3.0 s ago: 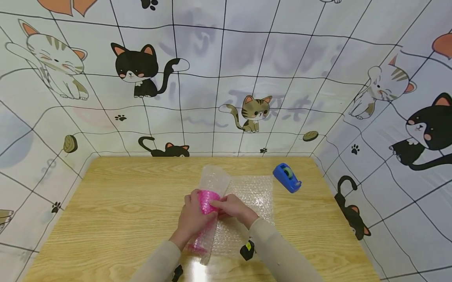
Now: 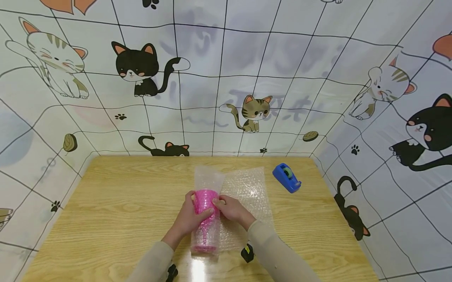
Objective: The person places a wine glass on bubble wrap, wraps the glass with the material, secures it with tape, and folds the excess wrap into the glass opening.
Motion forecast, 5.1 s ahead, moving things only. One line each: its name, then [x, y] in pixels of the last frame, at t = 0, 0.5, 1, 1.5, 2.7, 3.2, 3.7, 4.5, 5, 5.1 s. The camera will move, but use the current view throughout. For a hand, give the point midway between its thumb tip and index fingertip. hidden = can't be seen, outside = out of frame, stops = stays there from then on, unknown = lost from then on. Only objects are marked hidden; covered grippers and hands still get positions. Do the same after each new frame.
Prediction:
clear bubble wrap sheet: [230, 210] [229, 209] [230, 207] [229, 207] [221, 214] [221, 213] stops

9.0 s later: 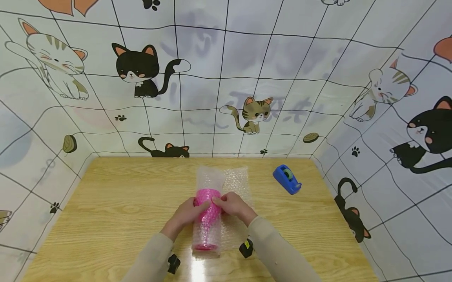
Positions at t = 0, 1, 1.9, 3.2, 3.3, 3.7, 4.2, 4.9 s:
clear bubble wrap sheet: [221, 210] [219, 210] [218, 210] [215, 209] [215, 209] [214, 208] [215, 209] [211, 208]

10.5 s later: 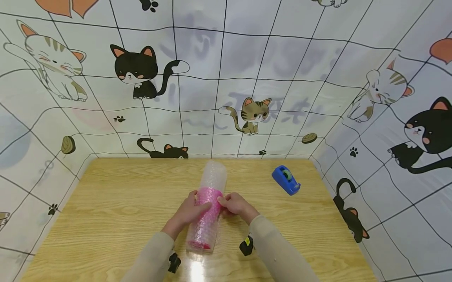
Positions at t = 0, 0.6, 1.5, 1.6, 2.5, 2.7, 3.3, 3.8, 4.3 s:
left hand: [207, 197] [206, 198] [206, 197] [205, 197] [203, 197] [203, 197] [201, 198] [197, 199] [200, 196]
right hand: [222, 203] [220, 200] [220, 198] [220, 198] [216, 201] [215, 201] [212, 199] [207, 200] [205, 201]

